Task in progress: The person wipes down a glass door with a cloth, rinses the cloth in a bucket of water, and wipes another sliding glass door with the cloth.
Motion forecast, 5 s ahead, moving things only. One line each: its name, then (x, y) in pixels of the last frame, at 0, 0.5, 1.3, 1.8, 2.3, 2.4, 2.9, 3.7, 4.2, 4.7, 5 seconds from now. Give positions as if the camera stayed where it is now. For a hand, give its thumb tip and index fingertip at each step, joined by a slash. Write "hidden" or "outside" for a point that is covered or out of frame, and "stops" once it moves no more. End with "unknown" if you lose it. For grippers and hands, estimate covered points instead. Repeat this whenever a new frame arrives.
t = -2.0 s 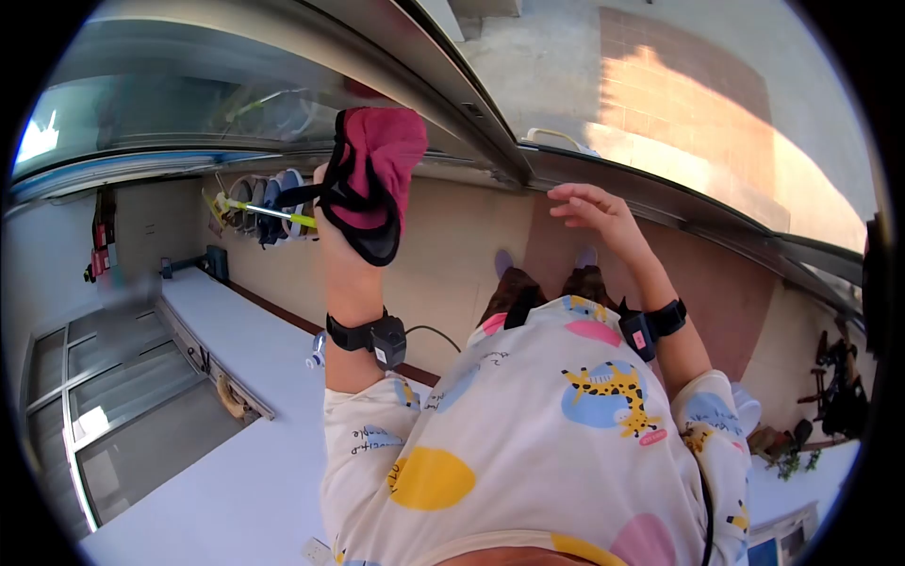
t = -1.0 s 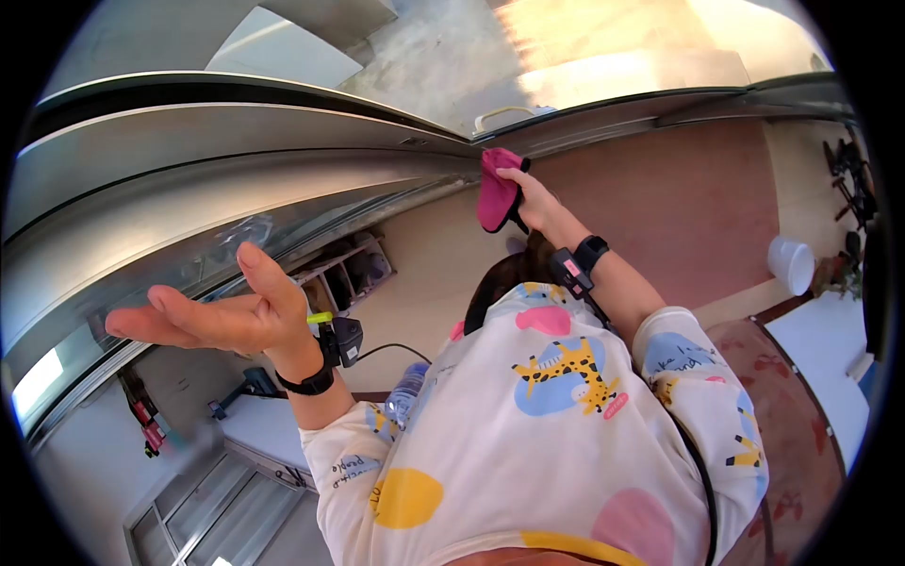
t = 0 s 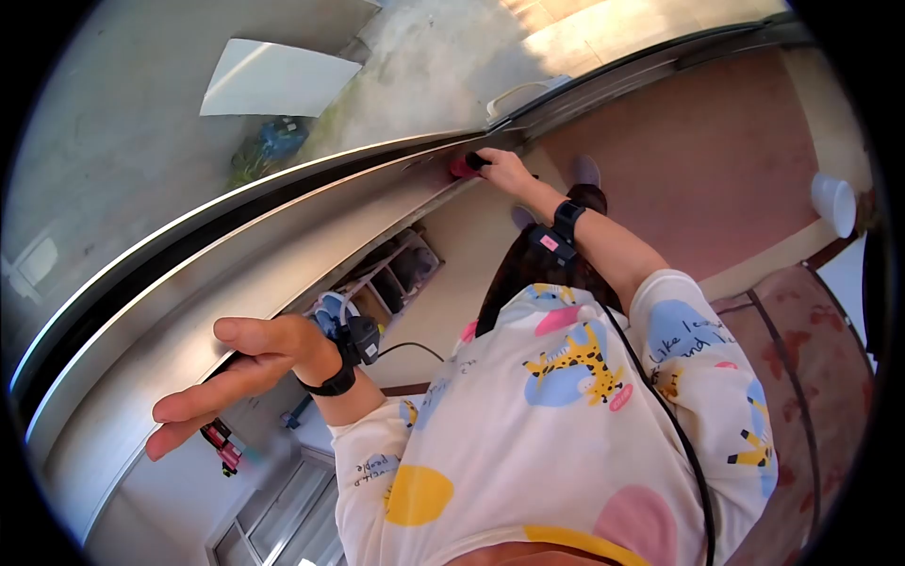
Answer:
pink cloth with black trim: (465, 164) (419, 194) (362, 222) (452, 173) (203, 371) (156, 435) (86, 451) (188, 352) (247, 343) (445, 192) (420, 222)
left hand: (216, 316)/(147, 409) (213, 315)/(146, 408) (214, 310)/(152, 398) (224, 307)/(157, 406) (297, 419)/(209, 457) (302, 452)/(226, 487) (272, 447)/(228, 492) (292, 382)/(253, 399) (361, 354)/(315, 369) (473, 369)/(439, 363) (495, 373)/(466, 363)
right hand: (480, 172)/(468, 156) (464, 188)/(448, 173) (423, 223)/(394, 209) (459, 203)/(442, 183) (255, 400)/(196, 374) (204, 461)/(148, 431) (178, 443)/(119, 492) (230, 362)/(172, 362) (210, 353)/(191, 318) (414, 216)/(414, 178) (406, 230)/(385, 208)

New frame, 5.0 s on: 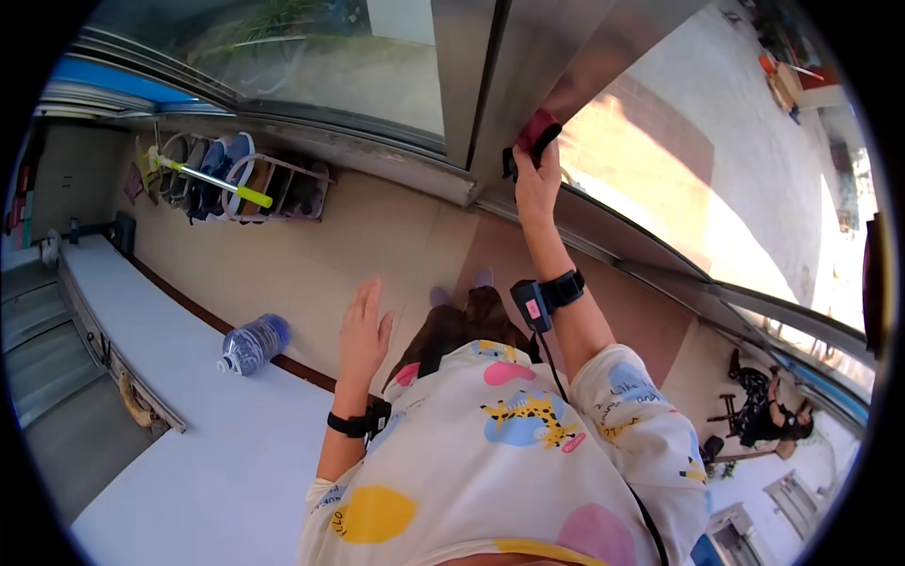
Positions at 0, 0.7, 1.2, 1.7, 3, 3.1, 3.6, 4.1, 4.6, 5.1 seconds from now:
pink cloth with black trim: (534, 137) (528, 124) (503, 146) (486, 179) (473, 194) (474, 197) (495, 180) (563, 214) (559, 230) (684, 290)
left hand: (386, 314)/(375, 281) (449, 308)/(449, 276) (434, 281)/(438, 263) (393, 294)/(387, 263) (417, 269)/(431, 236) (418, 268)/(431, 234) (417, 274)/(425, 242) (514, 232)/(506, 235) (572, 237)/(564, 221) (535, 234)/(544, 220)
right hand: (517, 130)/(530, 107) (500, 165)/(509, 142) (498, 176)/(505, 152) (479, 190)/(486, 176) (469, 195)/(471, 188) (468, 195)/(470, 189) (485, 185)/(489, 175) (563, 233)/(565, 214) (589, 259)/(588, 254) (712, 309)/(712, 300)

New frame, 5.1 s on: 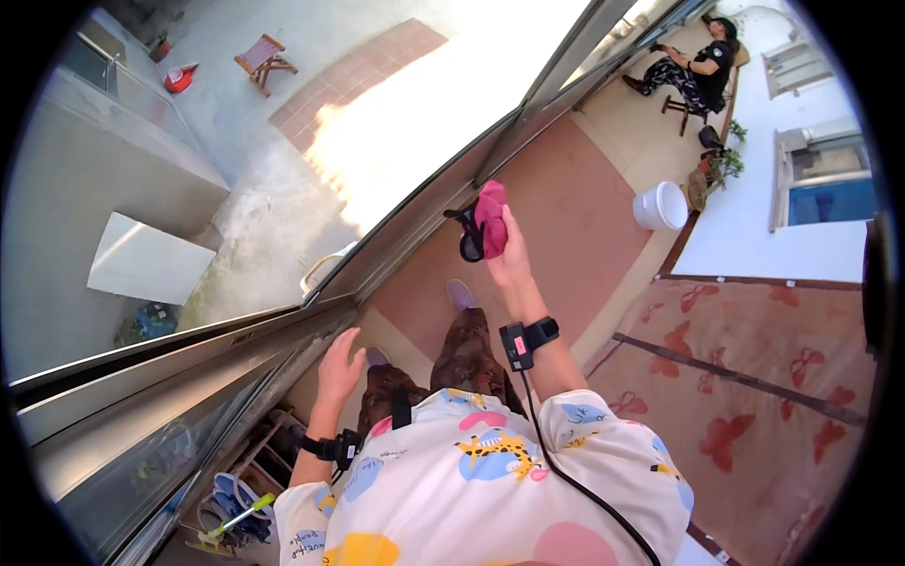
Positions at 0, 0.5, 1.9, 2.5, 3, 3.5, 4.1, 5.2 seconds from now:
pink cloth with black trim: (484, 222) (627, 10) (534, 125) (520, 155) (506, 176) (487, 196) (512, 179) (478, 202)
left hand: (347, 363)/(341, 343) (406, 419)/(394, 411) (603, 351)/(596, 354) (611, 311)/(605, 313) (587, 268)/(578, 282) (580, 268)/(569, 288) (575, 264)/(568, 283) (578, 262)/(572, 281)
right hand: (526, 194)/(520, 182) (615, 34)/(618, 15) (530, 122)/(523, 126) (524, 160)/(521, 159) (514, 177)/(501, 178) (492, 194)/(483, 192) (513, 165)/(506, 163) (483, 194)/(472, 199)

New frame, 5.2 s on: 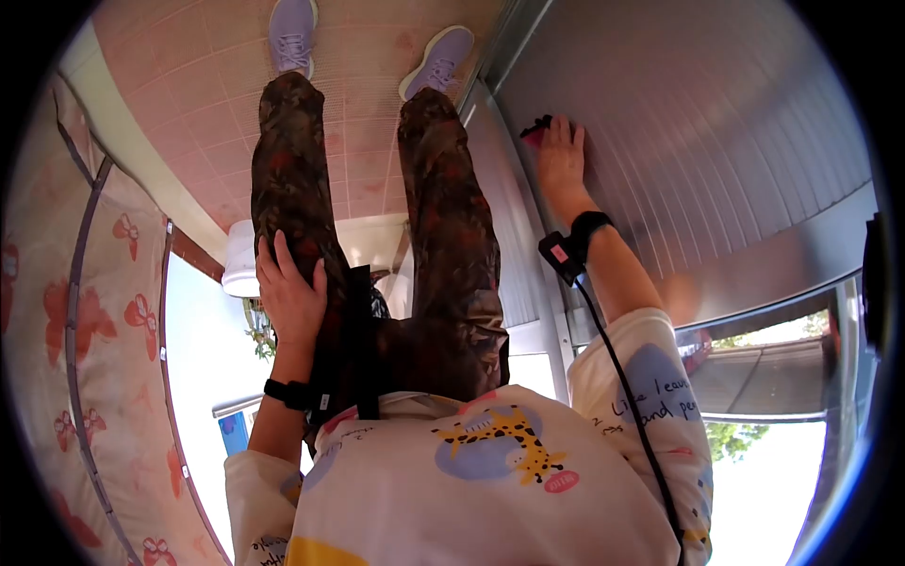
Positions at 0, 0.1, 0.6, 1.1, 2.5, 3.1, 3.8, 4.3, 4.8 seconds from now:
pink cloth with black trim: (539, 134) (542, 143) (580, 122) (649, 52) (563, 64) outside (499, 64) (511, 49) (503, 74)
left hand: (318, 262)/(280, 232) (319, 261)/(281, 232) (480, 401)/(520, 369) outside (465, 142)/(471, 124) (480, 119)/(482, 106) (483, 145)/(481, 128) (474, 150)/(473, 133) (466, 178)/(462, 166)
right hand: (545, 160)/(552, 135) (543, 173)/(550, 151) (575, 171)/(583, 147) (650, 80)/(650, 75) (575, 80)/(572, 71) outside (509, 80)/(511, 78) (517, 61)/(520, 58) (508, 88)/(508, 83)

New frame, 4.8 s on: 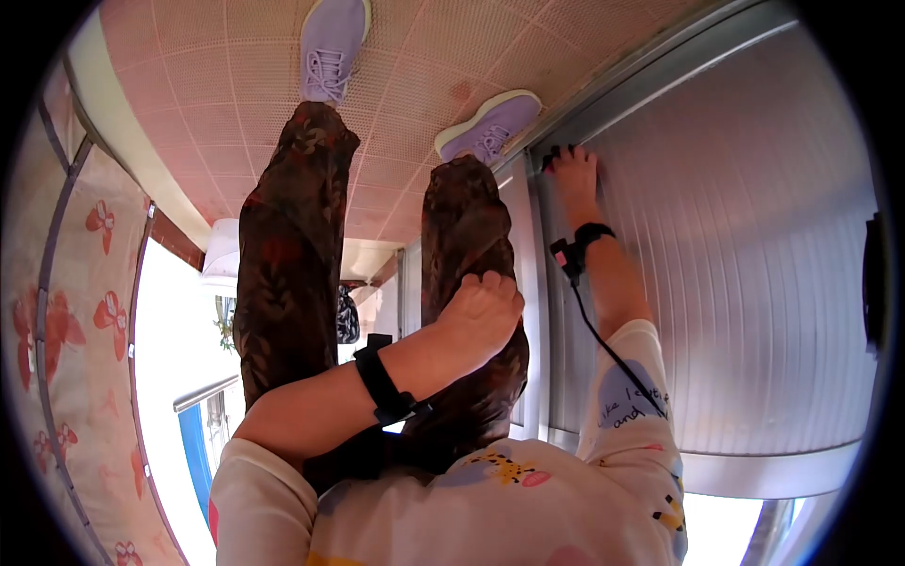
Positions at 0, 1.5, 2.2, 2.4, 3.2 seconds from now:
pink cloth with black trim: (554, 160) (545, 489) outside outside (564, 562)
left hand: (498, 320)/(498, 305) outside outside outside outside
right hand: (555, 178)/(555, 171) (547, 492)/(548, 483) outside/(621, 563) outside (556, 564)/(557, 551)

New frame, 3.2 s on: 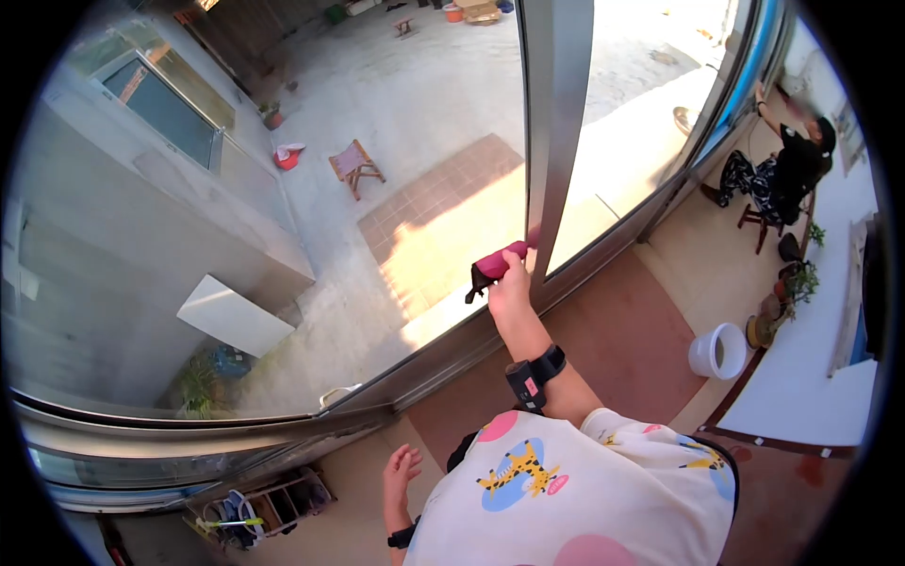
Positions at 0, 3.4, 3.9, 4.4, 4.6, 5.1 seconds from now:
pink cloth with black trim: (496, 266) hidden hidden hidden outside (535, 204)

